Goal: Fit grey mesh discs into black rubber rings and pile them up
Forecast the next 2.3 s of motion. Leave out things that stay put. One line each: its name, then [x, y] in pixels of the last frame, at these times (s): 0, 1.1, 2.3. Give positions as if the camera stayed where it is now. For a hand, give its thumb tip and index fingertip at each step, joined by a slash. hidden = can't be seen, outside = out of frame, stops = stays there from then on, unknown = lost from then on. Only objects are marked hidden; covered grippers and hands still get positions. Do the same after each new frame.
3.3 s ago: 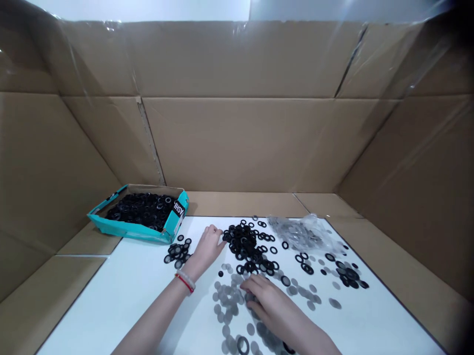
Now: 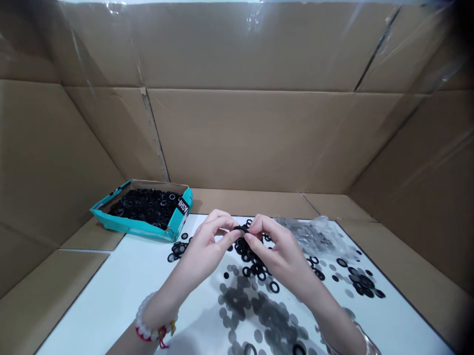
left hand: [241, 230]/[242, 235] [241, 225]/[243, 224] [245, 230]/[245, 241]
right hand: [248, 233]/[257, 243] [247, 228]/[246, 235] [244, 236]/[238, 228]

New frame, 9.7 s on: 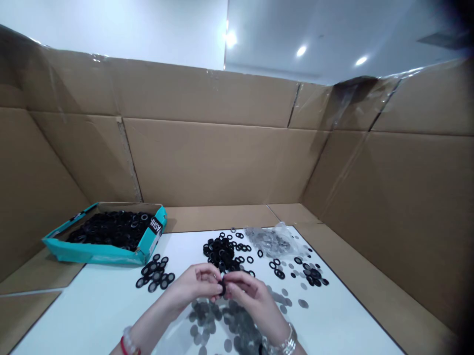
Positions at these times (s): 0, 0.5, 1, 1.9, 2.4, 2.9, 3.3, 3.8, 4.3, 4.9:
black rubber ring: [223, 286] [237, 281] [213, 257] [212, 237] [210, 241] [209, 242] [207, 236] [209, 242] [208, 249] [211, 238]
small solid black rubber disc: [224, 286] [301, 270] [313, 293] stops
grey mesh disc: hidden hidden [244, 310] [212, 238] [210, 242] [209, 243] [207, 237] [210, 243] [208, 249] [211, 239]
left hand: [225, 287]/[221, 281] [241, 280]/[234, 276] [218, 261]/[215, 256] [213, 241]/[211, 237] [215, 246]/[209, 237] [209, 242]/[202, 234] [207, 236]/[207, 231] [212, 242]/[210, 248] [207, 250]/[209, 252] [212, 238]/[212, 243]
right hand: [228, 281]/[223, 278] [303, 274]/[295, 270] [245, 317]/[235, 310] [209, 236]/[217, 232] [212, 241]/[212, 246] [209, 240]/[213, 254] [208, 238]/[211, 246] [212, 245]/[219, 254] [213, 251]/[219, 257] [216, 242]/[219, 249]

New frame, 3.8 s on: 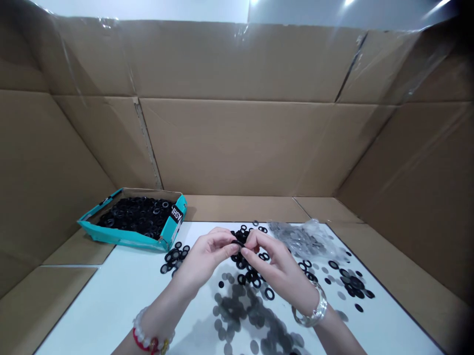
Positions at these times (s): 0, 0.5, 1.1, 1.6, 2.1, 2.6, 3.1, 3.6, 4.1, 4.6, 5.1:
left hand: [244, 244]/[240, 250] [236, 251]/[238, 254] [243, 239]/[241, 243] [234, 243]/[241, 247] [241, 241]/[239, 243] [240, 243]/[241, 247] [243, 236]/[241, 238] [239, 243]/[239, 249] [237, 241]/[236, 246] [244, 249]/[239, 255] [242, 245]/[235, 262]
right hand: [243, 247]/[252, 258] [243, 253]/[250, 262] [248, 244]/[252, 253] [247, 247]/[255, 258] [245, 244]/[245, 251] [241, 246]/[243, 251] [245, 241]/[247, 249] [247, 246]/[256, 259] [241, 246]/[248, 258] [242, 250]/[248, 262] [243, 246]/[237, 241]

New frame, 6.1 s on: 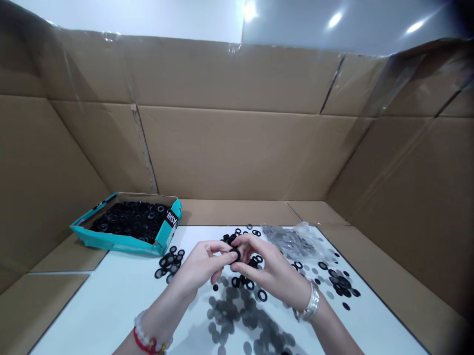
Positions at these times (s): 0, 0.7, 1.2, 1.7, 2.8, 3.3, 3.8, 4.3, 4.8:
black rubber ring: [235, 255] [237, 254] [238, 258] [239, 250] [236, 249] [235, 247] stops
grey mesh disc: [235, 255] [237, 255] [238, 258] [239, 250] [236, 250] [235, 248] [236, 247] [234, 247] [233, 244]
left hand: [241, 252]/[232, 268] [239, 256]/[232, 268] [241, 255]/[236, 265] [232, 254]/[248, 258] [237, 248]/[229, 240] [239, 248]/[237, 244] [238, 250]/[234, 247] [238, 248]/[230, 242] [237, 242]/[232, 235]
right hand: [233, 262]/[233, 251] [239, 253]/[251, 273] [242, 265]/[226, 255] [244, 248]/[242, 253] [241, 252]/[250, 264] [239, 250]/[240, 256] [240, 250]/[241, 258] [236, 249]/[239, 257] [236, 238]/[241, 252]

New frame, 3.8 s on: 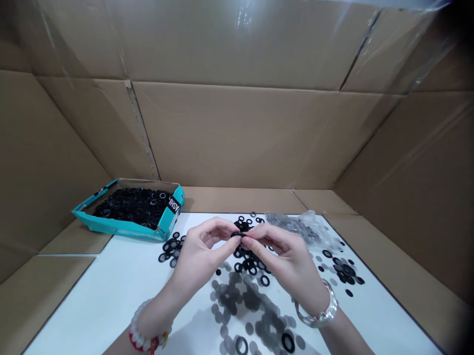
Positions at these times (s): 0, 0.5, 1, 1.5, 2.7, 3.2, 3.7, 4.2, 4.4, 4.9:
black rubber ring: [240, 235] [238, 234] [237, 232] [239, 227] [239, 224] [238, 226] [238, 224] [242, 220] [298, 240] hidden
grey mesh disc: [240, 236] [238, 235] [237, 232] [239, 227] [239, 225] [238, 227] [238, 224] [242, 220] [298, 240] hidden
left hand: [243, 238]/[238, 235] [243, 236]/[233, 230] [242, 230]/[236, 222] [241, 229]/[240, 219] [243, 226]/[235, 217] [246, 230]/[233, 221] [244, 226]/[241, 219] [247, 223]/[237, 217] [246, 223]/[238, 217] [238, 226]/[234, 227]
right hand: [245, 239]/[246, 246] [240, 237]/[243, 245] [240, 226]/[245, 240] [245, 221]/[248, 232] [251, 228]/[249, 236] [247, 228]/[247, 239] [242, 216]/[241, 228] [246, 223]/[245, 227] [305, 237]/[299, 245] [323, 278]/[313, 269]

